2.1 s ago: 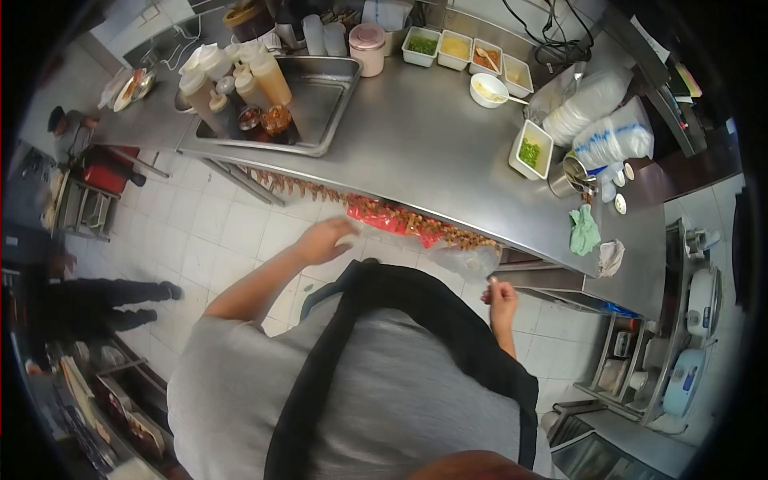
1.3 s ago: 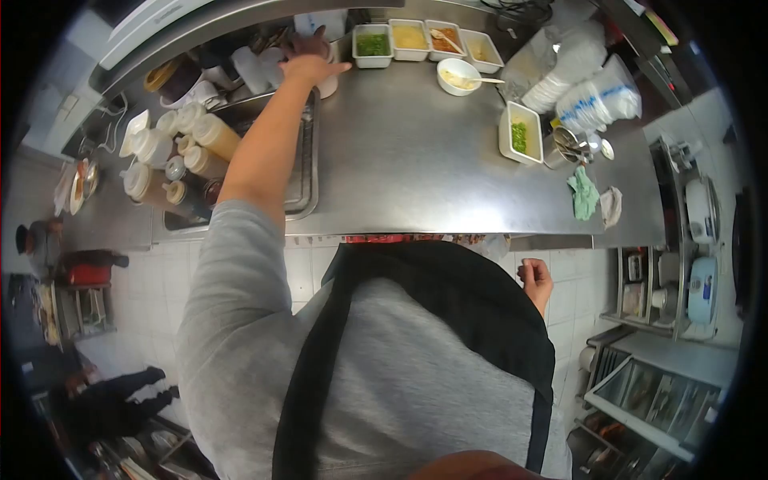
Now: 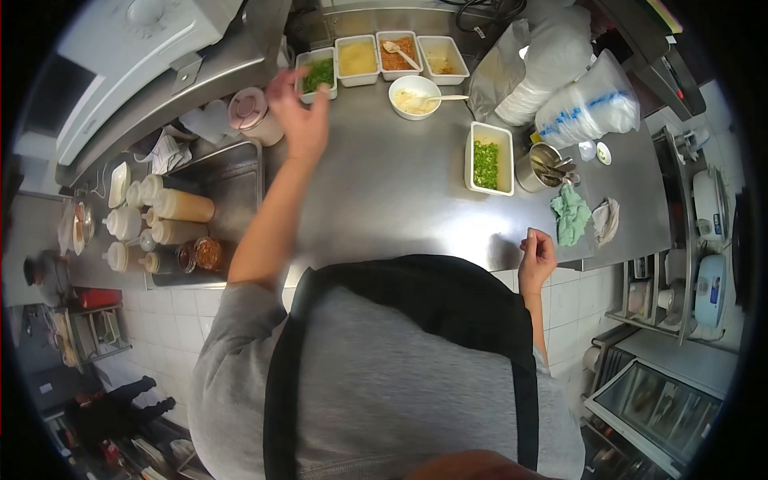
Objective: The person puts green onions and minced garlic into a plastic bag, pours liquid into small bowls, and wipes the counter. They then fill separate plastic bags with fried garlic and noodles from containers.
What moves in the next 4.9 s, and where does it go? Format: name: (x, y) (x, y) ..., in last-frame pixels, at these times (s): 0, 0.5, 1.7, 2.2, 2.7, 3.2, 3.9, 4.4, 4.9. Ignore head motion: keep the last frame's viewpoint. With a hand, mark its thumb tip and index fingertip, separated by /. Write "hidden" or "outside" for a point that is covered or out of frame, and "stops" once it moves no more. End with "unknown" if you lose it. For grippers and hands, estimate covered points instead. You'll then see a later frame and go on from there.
clear plastic bag with blue print: hidden hidden (619, 94) (440, 198) (433, 213) (428, 224) (417, 227) (415, 237) (398, 241)
left hand: (326, 90)/(302, 73) (402, 119)/(406, 111) (379, 221)/(369, 197) (412, 225)/(418, 169) (457, 276)/(466, 236) (410, 251)/(403, 245) (379, 240)/(375, 238) (401, 260)/(395, 259) (388, 264)/(372, 231)
right hand: (531, 232)/(529, 234) (453, 72)/(446, 64) (642, 110)/(647, 117) (473, 288)/(465, 287) (484, 241)/(493, 237) (439, 261)/(451, 257) (433, 263)/(425, 229) (426, 246)/(426, 223) (417, 234)/(418, 196)

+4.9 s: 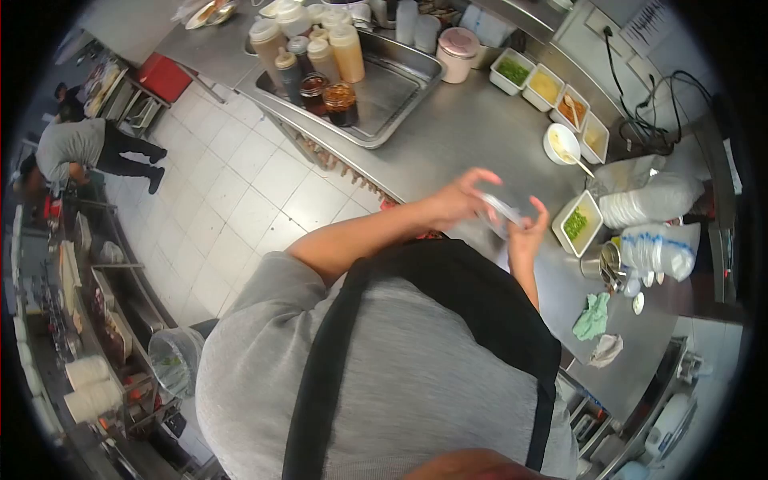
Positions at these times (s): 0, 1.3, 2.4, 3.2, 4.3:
clear plastic bag with blue print: (500, 211) (495, 189) (516, 179) (496, 177) (504, 174)
white rectangular container: (577, 223) (577, 223) (534, 222) (515, 176) (525, 155)
left hand: (495, 213)/(497, 185) (475, 178)/(494, 167) (485, 188)/(508, 174) (490, 189)/(504, 165) (492, 187)/(504, 161)
right hand: (509, 222)/(530, 198) (536, 220)/(549, 201) (536, 241)/(576, 215) (515, 197)/(518, 145) (527, 180)/(508, 125)

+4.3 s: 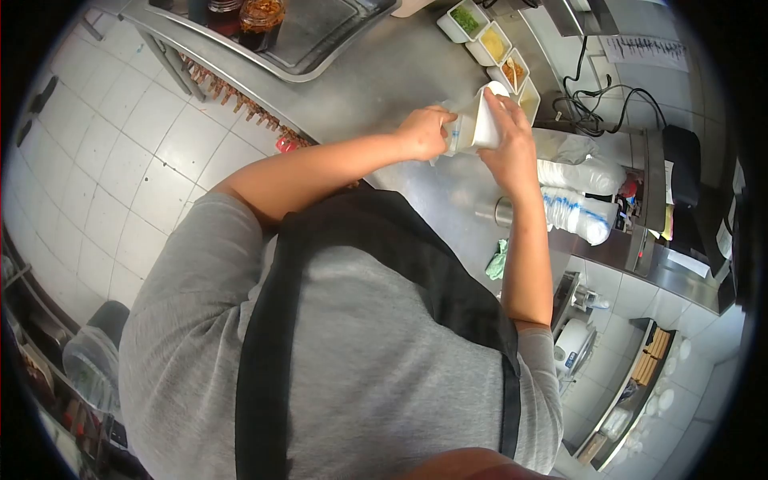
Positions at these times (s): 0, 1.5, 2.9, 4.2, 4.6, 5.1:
clear plastic bag with blue print: (454, 132) (416, 36) stops
white rectangular container: (486, 120) (495, 198) stops
clear plastic bag with blue print: hidden hidden (595, 227) (425, 133) (453, 86) (464, 131)
cream plastic spoon: (511, 124) (511, 124) (511, 124) (525, 72) (543, 103) (532, 214)
cream plastic spoon: (514, 72) (514, 72) (514, 72) (519, 65) (540, 94) (538, 161)
left hand: (437, 143)/(452, 117) (440, 48)/(459, 30) (466, 96)/(479, 81) (382, 124)/(400, 106) (422, 90)/(449, 81) (427, 143)/(459, 139)
right hand: (487, 148)/(487, 92) (590, 247)/(603, 263) (618, 256)/(621, 252) (523, 80)/(523, 81) (545, 122)/(544, 118) (539, 226)/(538, 225)

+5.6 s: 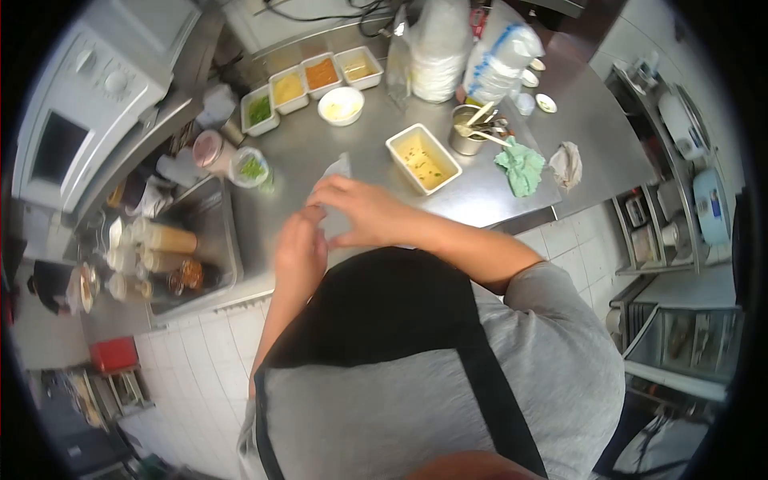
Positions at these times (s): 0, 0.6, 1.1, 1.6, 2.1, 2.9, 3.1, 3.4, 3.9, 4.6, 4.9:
clear plastic bag with blue print: (332, 192) (310, 218) (322, 209) (284, 191) (276, 192) (324, 217) (321, 215) (315, 218) (311, 217) (307, 224) (302, 228)
round white bowl: (341, 107) (341, 107) (341, 107) (338, 105) (342, 193) (339, 210) (332, 207) (333, 204) (332, 200) (332, 202) (324, 203)
left hand: (315, 232)/(320, 211) (299, 232)/(280, 224) (307, 228)/(294, 205) (267, 218)/(272, 199) (275, 219)/(258, 194) (340, 232)/(321, 202) (344, 231)/(321, 200) (341, 229)/(319, 198) (341, 230)/(315, 201) (328, 228)/(309, 203) (327, 238)/(307, 209)
right hand: (331, 229)/(323, 200) (337, 229)/(322, 196) (346, 187)/(327, 163) (338, 130)/(338, 116) (353, 219)/(343, 177) (348, 233)/(311, 184) (340, 235)/(303, 182) (340, 234)/(302, 183) (336, 233)/(301, 186) (339, 232)/(295, 197) (330, 229)/(280, 200)

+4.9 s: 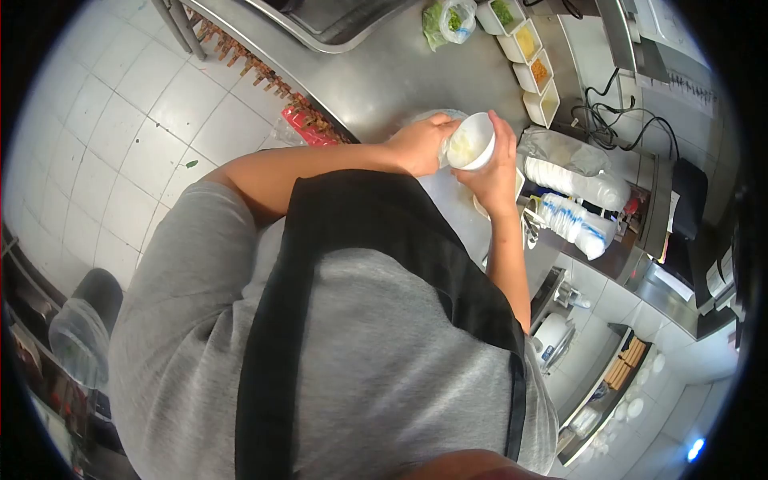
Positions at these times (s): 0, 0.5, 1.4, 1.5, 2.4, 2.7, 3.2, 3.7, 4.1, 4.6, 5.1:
clear plastic bag with blue print: (432, 119) (435, 120) (452, 119) (439, 153) (436, 149) (434, 148) (456, 148) (458, 86) (474, 58) stops
round white bowl: (472, 142) (476, 152) (498, 155) (488, 153) (481, 146) (476, 150) (505, 197) (515, 291) (533, 306) (535, 277) (552, 247)
left hand: (437, 156)/(463, 124) (433, 157)/(465, 133) (460, 161)/(476, 175) (461, 156)/(475, 170) (461, 150)/(470, 158) (454, 142)/(452, 142) (453, 162)/(465, 151) (478, 89)/(474, 83) (497, 75)/(510, 49) (441, 159)/(462, 139) (439, 147)/(453, 126)
right hand: (460, 165)/(493, 113) (457, 174)/(507, 138) (469, 173)/(527, 144) (464, 175)/(515, 138) (461, 170)/(500, 121) (461, 177)/(496, 124) (478, 202)/(535, 195) (496, 288)/(526, 295) (526, 299)/(526, 311) (528, 269)/(528, 277) (535, 255)/(537, 256)

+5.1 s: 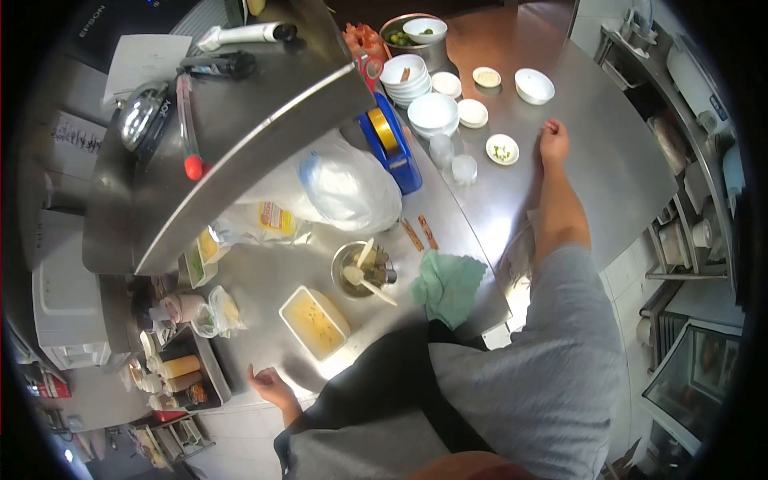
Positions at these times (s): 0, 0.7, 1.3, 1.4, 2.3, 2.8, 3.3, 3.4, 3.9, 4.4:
squeeze bottle of orange-tan sauce: (179, 367) (179, 367) (179, 367) (179, 367) (176, 366) (179, 372) (192, 392) (339, 293) (541, 231) (507, 214)
left hand: (271, 370)/(252, 366) (282, 420)/(261, 429) (278, 404)/(252, 417) (274, 402)/(252, 412) (269, 461)/(263, 461) (261, 461)/(252, 462) (224, 420)/(204, 417) (233, 413)/(212, 408) (262, 377)/(234, 378) (270, 374)/(239, 378)
right hand: (545, 126)/(549, 118) (517, 144)/(514, 143) (504, 159)/(523, 133) (389, 248)/(393, 220) (178, 387)/(149, 373) (178, 396)/(149, 387) (181, 471)/(155, 443) (354, 441)/(354, 335) (532, 251)/(578, 221) (501, 229)/(528, 192)

